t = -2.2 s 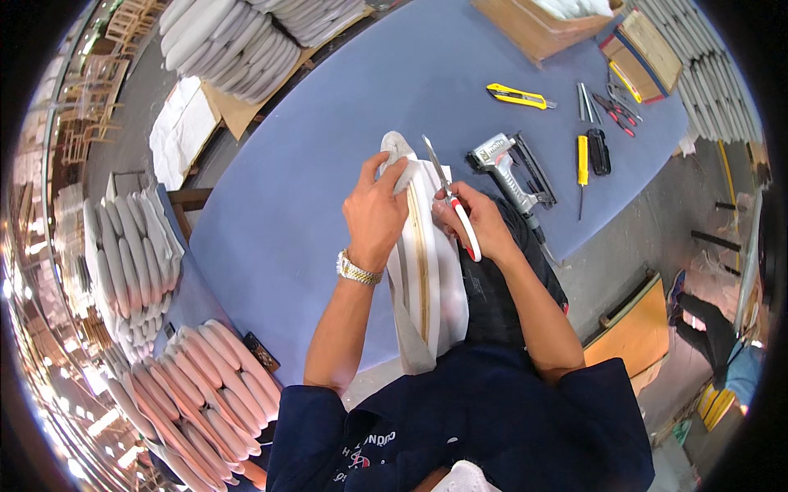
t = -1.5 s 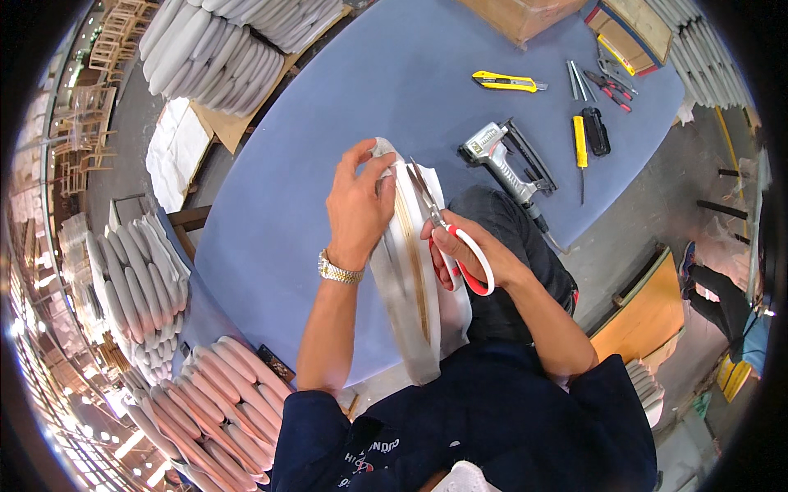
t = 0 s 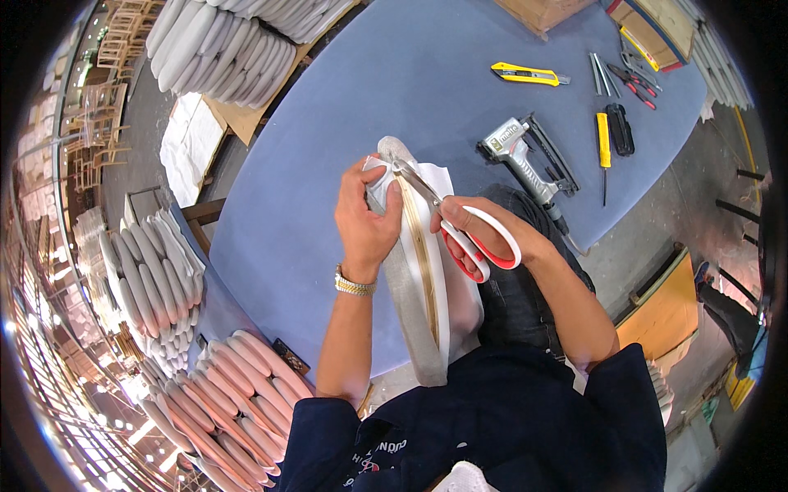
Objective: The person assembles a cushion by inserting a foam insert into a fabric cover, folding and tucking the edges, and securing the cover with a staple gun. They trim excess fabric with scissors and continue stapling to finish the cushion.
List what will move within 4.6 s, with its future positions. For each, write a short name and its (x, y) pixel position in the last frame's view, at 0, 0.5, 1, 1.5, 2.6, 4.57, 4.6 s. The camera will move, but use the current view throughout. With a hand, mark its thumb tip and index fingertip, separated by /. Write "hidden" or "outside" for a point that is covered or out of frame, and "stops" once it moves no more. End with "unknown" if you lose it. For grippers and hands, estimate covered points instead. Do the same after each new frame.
red and white scissors: (452, 218) (470, 221) (449, 229) (440, 221) (433, 227) (443, 208) (443, 208)
left hand: (395, 184)/(379, 168) (402, 173)/(381, 165) (393, 175)/(385, 173) (393, 180)/(389, 180) (382, 178)/(374, 178) (373, 160)/(369, 143) (374, 159)/(369, 138)
right hand: (444, 196)/(444, 237) (475, 199)/(453, 238) (435, 223)/(449, 254) (423, 215)/(437, 243) (425, 212)/(430, 252) (437, 231)/(449, 197) (437, 230)/(449, 197)

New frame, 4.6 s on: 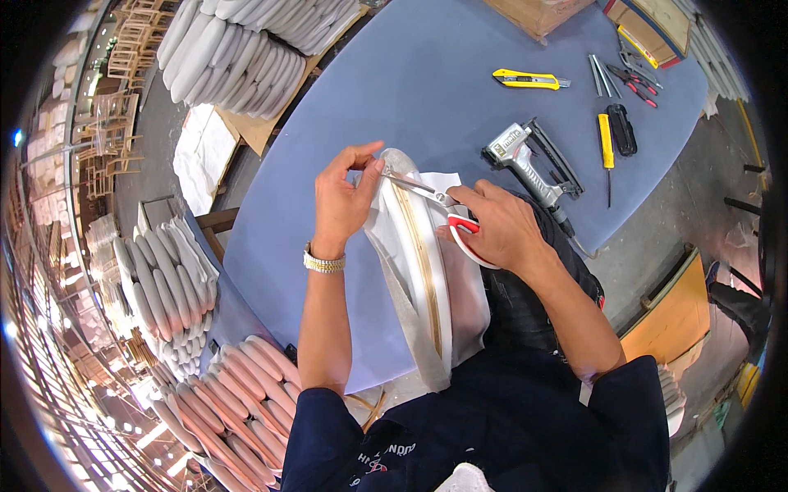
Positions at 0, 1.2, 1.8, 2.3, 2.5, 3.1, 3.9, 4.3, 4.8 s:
grey fabric cushion with white lining: (426, 268) (424, 263) (453, 263) (462, 275) (449, 282) (345, 286) (376, 271) (371, 279) (385, 277)
red and white scissors: (448, 208) (490, 193) (565, 139) stops
left hand: (381, 161)/(376, 142) (353, 162)/(309, 148) (429, 254)/(426, 238) (439, 350)/(441, 353) (443, 348)/(447, 349) (380, 324)/(324, 308) (429, 306)/(395, 299) (435, 309)/(401, 296) (450, 304)/(406, 289)
right hand: (442, 229)/(454, 197) (481, 206)/(494, 173) (480, 169)/(489, 128) (490, 195)/(496, 159) (474, 218)/(478, 180) (368, 239)/(328, 267) (409, 307)/(407, 296) (410, 307)/(419, 296) (422, 304)/(431, 301)

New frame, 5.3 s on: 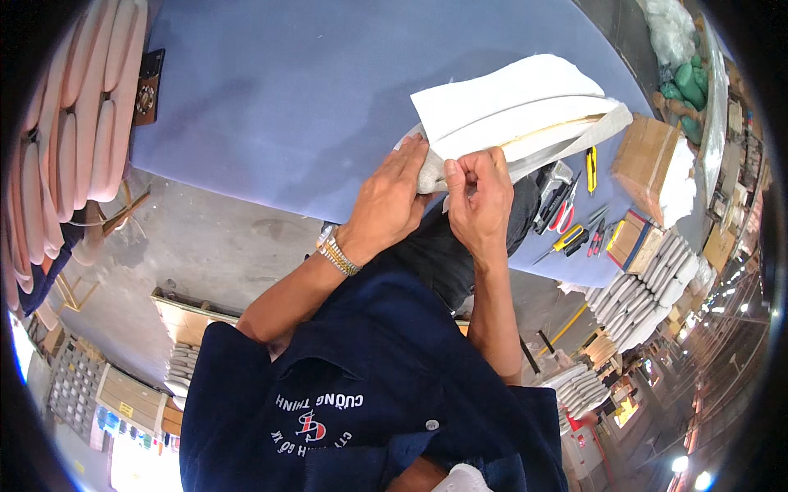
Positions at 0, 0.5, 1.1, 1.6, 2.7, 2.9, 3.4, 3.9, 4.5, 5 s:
grey fabric cushion with white lining: (515, 123) (514, 108) (505, 117) (514, 121) (514, 119) (510, 115) (513, 112) (509, 117) (508, 128) (509, 151)
silver pneumatic staple gun: (553, 196) (553, 196) (548, 185) (571, 211) (463, 211) (456, 206) (461, 206) (449, 209) (565, 239) (563, 224)
left hand: (424, 189)/(424, 138) (415, 171)/(422, 126) (399, 161)/(415, 118) (410, 168)/(425, 127) (405, 173)/(426, 133) (404, 173)/(418, 131) (409, 170)/(420, 129) (403, 178)/(416, 133) (414, 183)/(411, 138) (407, 212)/(413, 169)
right hand: (448, 163)/(458, 170) (430, 142)/(442, 150) (557, 178)/(572, 175) (571, 203)/(577, 200) (439, 247)/(458, 197) (428, 240)/(450, 191) (442, 223)/(451, 200) (433, 231)/(440, 202) (540, 229)/(548, 229) (581, 153)/(610, 159)

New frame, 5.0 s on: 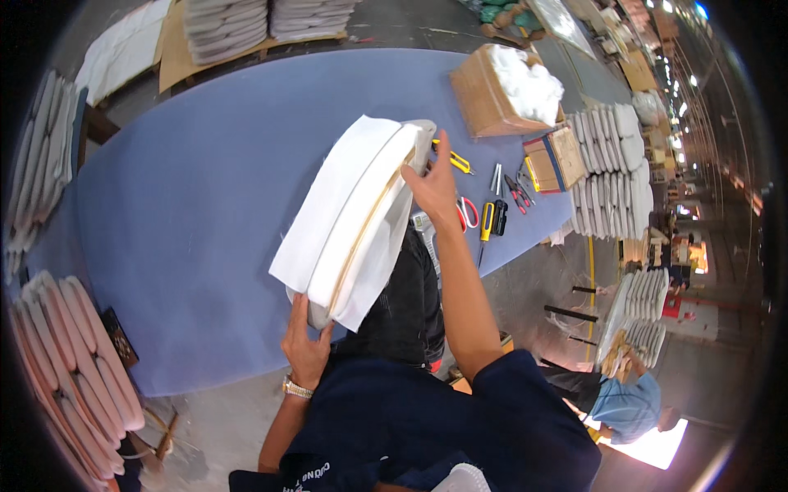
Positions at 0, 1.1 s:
grey fabric cushion with white lining: (355, 224) (335, 316)
left hand: (328, 324)/(302, 295) (276, 407)/(263, 378)
right hand: (412, 165)/(443, 140) (384, 252)/(386, 237)

